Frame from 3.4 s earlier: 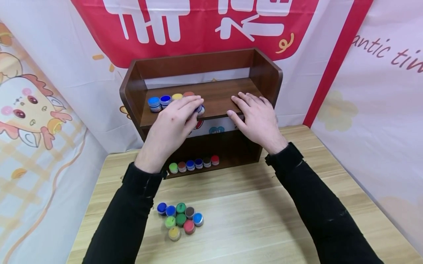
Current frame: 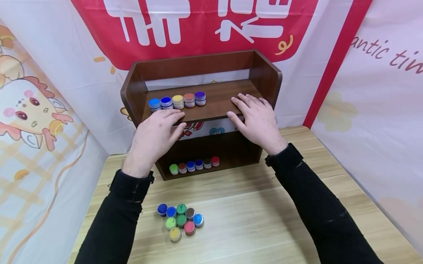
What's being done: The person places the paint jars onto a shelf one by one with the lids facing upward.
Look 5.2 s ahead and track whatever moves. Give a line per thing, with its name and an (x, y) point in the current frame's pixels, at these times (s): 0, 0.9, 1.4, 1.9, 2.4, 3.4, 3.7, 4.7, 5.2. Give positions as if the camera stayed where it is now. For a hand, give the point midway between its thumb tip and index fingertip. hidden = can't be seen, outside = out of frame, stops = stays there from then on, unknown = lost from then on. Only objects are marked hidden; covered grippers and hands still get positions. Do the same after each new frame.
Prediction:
light-blue-lidded paint jar: (199, 220) (199, 220) (199, 220) (199, 220) (198, 220) (213, 191) (213, 192) (223, 165) (226, 159)
right hand: (227, 107) (221, 122) (197, 170) (190, 213) (194, 220) (208, 191) (208, 194) (217, 168) (220, 160)

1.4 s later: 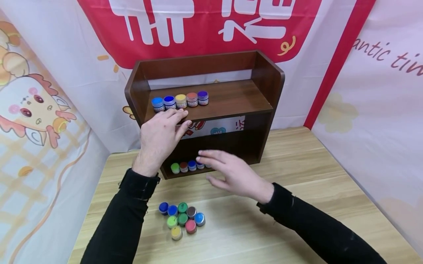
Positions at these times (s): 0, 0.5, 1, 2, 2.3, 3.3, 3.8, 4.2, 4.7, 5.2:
light-blue-lidded paint jar: (200, 219) (200, 219) (200, 218) (215, 190) (215, 190) (225, 164) (228, 158) (226, 160) stops
right hand: (199, 169) (192, 211) (196, 219) (210, 190) (209, 193) (218, 167) (222, 159) (221, 160) (220, 159) (217, 156)

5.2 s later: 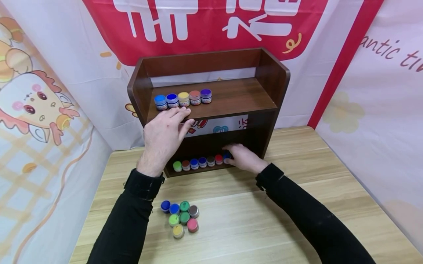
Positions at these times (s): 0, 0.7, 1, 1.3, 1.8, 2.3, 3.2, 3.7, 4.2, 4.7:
dark-brown-lidded paint jar: (194, 211) (194, 211) (194, 211) (194, 211) (196, 209) (201, 200) (206, 190) (215, 171) (229, 157) (236, 153)
right hand: (220, 155) (200, 178) (194, 195) (191, 208) (192, 209) (196, 201) (200, 192) (209, 173) (222, 157) (231, 153)

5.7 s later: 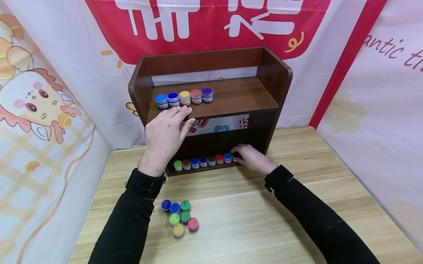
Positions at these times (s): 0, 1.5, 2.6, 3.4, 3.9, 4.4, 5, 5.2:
red-lidded paint jar: (193, 224) (193, 224) hidden (207, 197) (208, 199) (210, 189) (225, 165) (231, 160)
right hand: (230, 156) (192, 211) (194, 221) (200, 200) (203, 201) (204, 191) (217, 168) (224, 161)

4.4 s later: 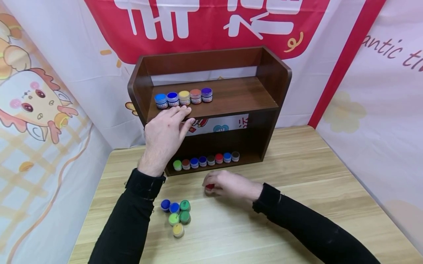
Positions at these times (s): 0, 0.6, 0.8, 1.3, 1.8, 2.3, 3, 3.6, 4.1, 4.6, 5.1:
red-lidded paint jar: (210, 188) (225, 165) (231, 159) (242, 153) stops
right hand: (203, 190) (217, 168) (224, 161) (236, 154) (240, 155) (239, 155) (237, 155) (217, 160) (197, 182) (183, 197) (177, 205)

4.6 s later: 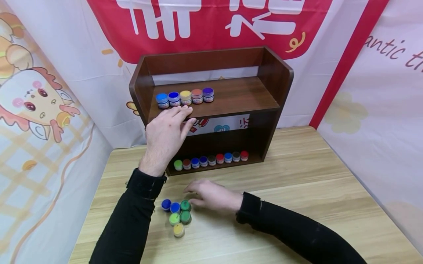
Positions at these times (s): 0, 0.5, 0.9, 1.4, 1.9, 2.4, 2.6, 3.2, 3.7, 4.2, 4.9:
green-lidded paint jar: (186, 205) (185, 205) (191, 200) (200, 198) (201, 198) (201, 197) (202, 197) (211, 184) (225, 166) (243, 156) (252, 154)
right hand: (184, 197) (178, 204) (184, 199) (194, 196) (191, 190) (194, 197) (195, 198) (204, 184) (219, 167) (237, 156) (248, 152)

